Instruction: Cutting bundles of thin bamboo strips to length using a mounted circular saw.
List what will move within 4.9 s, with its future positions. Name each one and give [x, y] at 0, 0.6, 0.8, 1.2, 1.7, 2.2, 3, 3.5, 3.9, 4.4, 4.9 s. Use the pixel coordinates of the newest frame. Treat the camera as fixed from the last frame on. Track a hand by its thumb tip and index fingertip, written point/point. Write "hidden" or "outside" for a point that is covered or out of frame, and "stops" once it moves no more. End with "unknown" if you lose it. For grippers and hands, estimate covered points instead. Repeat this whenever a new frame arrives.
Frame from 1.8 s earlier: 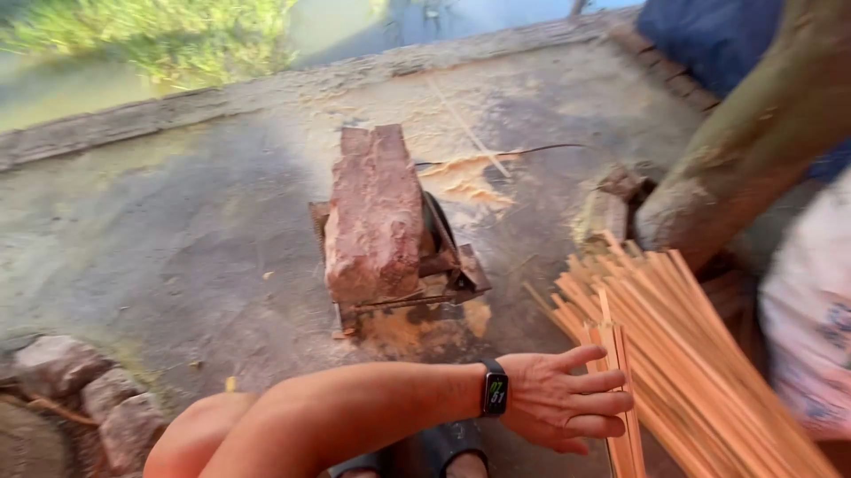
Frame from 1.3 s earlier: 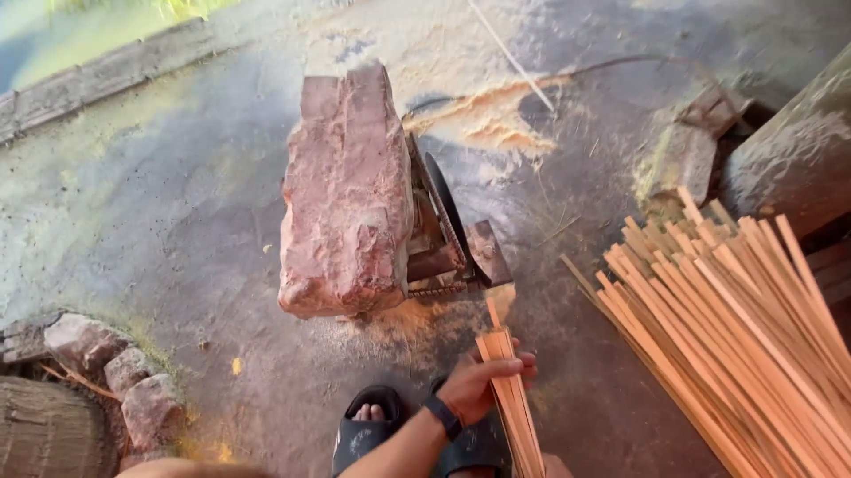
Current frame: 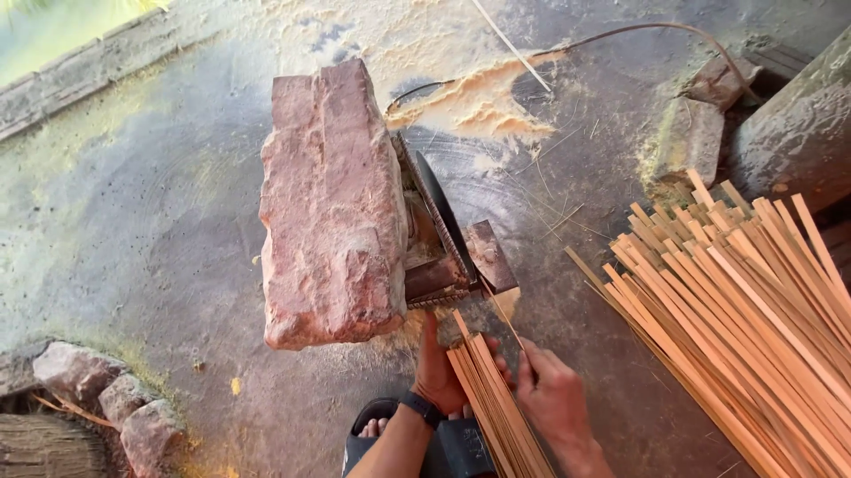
bundle of thin bamboo strips: [495, 405] [495, 402] [497, 405] [495, 404] [489, 391] [488, 383] [487, 381] [489, 384] [487, 384] [486, 383] [485, 392]
thin bamboo strip: [508, 323] [510, 302] [515, 355] [547, 343] stops
thin bamboo strip: hidden hidden hidden hidden [502, 319] [503, 317] [503, 319] [524, 341] [539, 346] stops
left hand: [423, 311]/[493, 341] [440, 332]/[485, 333] [485, 358]/[486, 339] [480, 348]/[486, 333] [476, 339]/[480, 327] [484, 337]/[487, 334] [481, 337]/[489, 333] [487, 337]/[487, 325] [483, 335]/[483, 326] [487, 332]/[483, 324] [488, 341]/[483, 327]
right hand: [522, 354]/[523, 336] [503, 328]/[501, 313] [530, 383]/[535, 361] [522, 400]/[518, 397] [516, 364]/[519, 347] [512, 349]/[514, 333] [511, 350]/[512, 331] [522, 382]/[530, 362] [513, 356]/[517, 339] [521, 385]/[528, 361] [497, 335]/[498, 322]

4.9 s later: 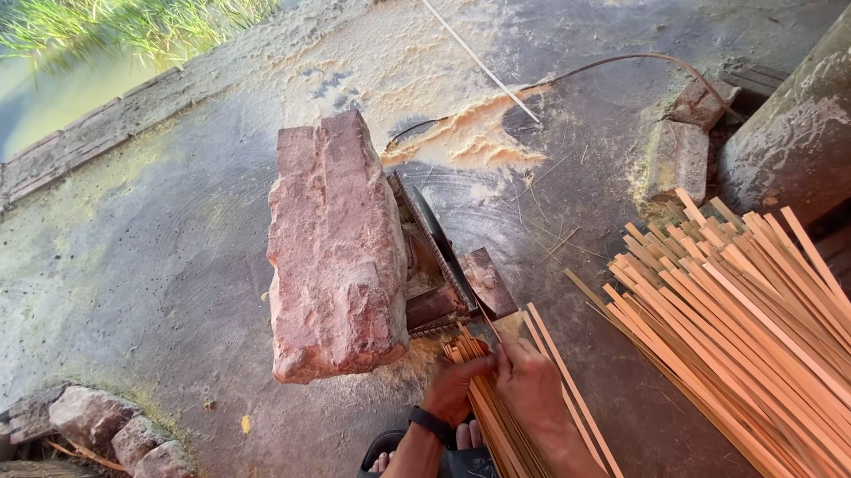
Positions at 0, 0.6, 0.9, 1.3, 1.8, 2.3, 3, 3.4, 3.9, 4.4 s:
right hand: [501, 352]/[502, 340] [530, 411]/[530, 404] [528, 413]/[531, 411] [524, 375]/[524, 359] [527, 383]/[536, 362] [499, 351]/[501, 338] [505, 356]/[506, 342] [525, 393]/[529, 374] [500, 355]/[502, 344] [519, 389]/[521, 374]

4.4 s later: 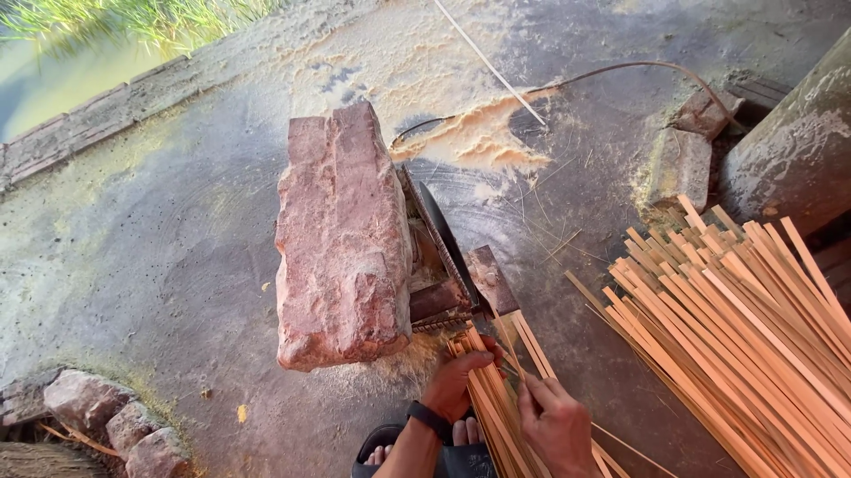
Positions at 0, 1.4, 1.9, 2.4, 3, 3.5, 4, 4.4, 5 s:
right hand: [521, 389]/[523, 375] [499, 347]/[500, 330] [518, 378]/[518, 357] [527, 386]/[532, 362] [499, 349]/[502, 333] [511, 366]/[514, 350] [520, 388]/[528, 368] [520, 399]/[521, 392] [517, 364]/[518, 346]

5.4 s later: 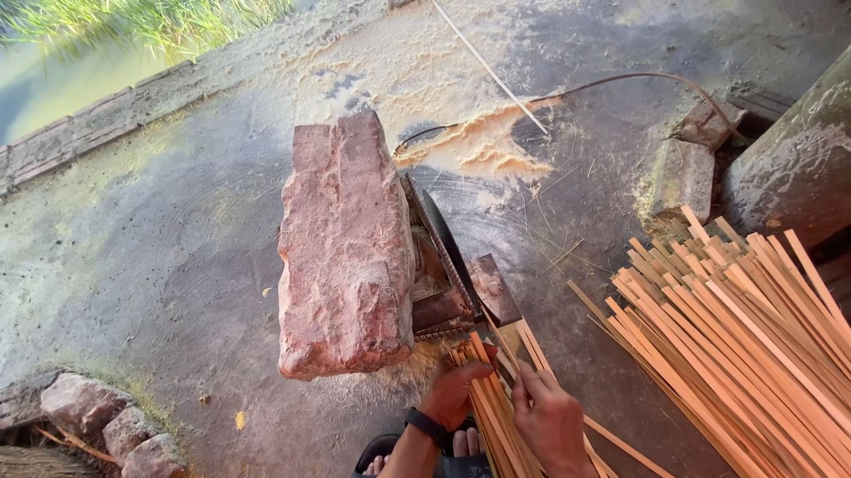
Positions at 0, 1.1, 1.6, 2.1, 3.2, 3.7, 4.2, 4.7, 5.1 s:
right hand: [518, 378]/[518, 362] [525, 381]/[526, 363] [506, 359]/[507, 341] [521, 417]/[522, 407] [524, 400]/[524, 383] [525, 390]/[532, 366] [508, 362]/[510, 346] [524, 414]/[527, 403] [506, 360]/[507, 342]

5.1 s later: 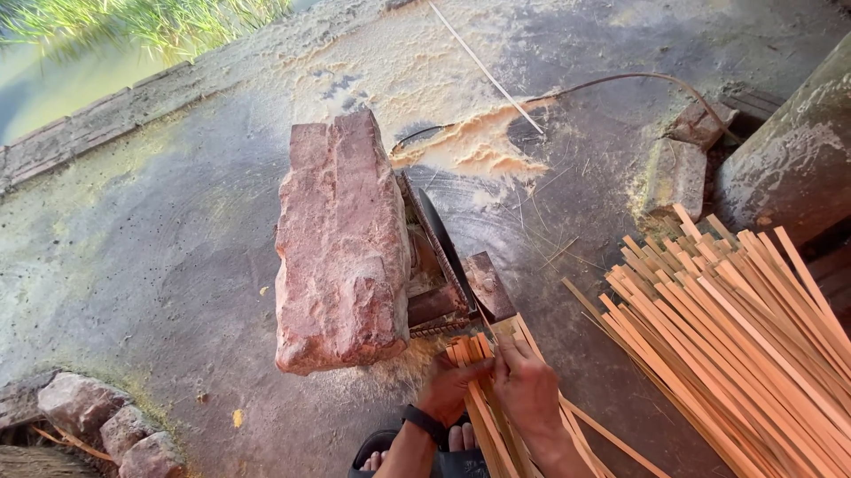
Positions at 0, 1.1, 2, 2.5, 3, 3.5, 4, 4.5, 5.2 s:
right hand: [499, 352]/[501, 335] [524, 411]/[529, 392] [496, 346]/[498, 332] [517, 381]/[518, 366] [517, 401]/[526, 376] [517, 366]/[516, 356] [515, 401]/[523, 378] [499, 351]/[498, 335] [495, 353]/[498, 338]

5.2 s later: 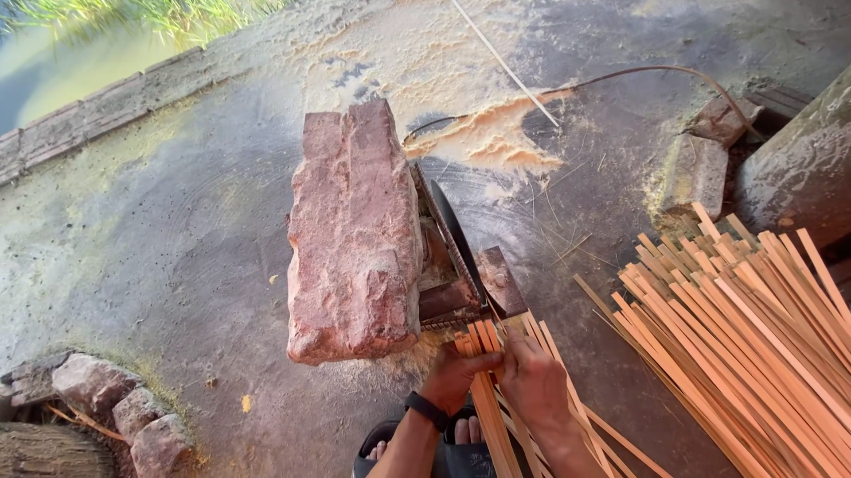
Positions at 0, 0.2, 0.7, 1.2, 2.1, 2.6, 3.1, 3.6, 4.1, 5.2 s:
right hand: [506, 349]/[508, 334] [528, 383]/[534, 359] [510, 351]/[510, 333] [523, 387]/[524, 374] [526, 379]/[529, 364] [528, 376]/[534, 356] [509, 343]/[510, 340] [521, 402]/[528, 380] [532, 394]/[530, 362] [521, 383]/[524, 371]

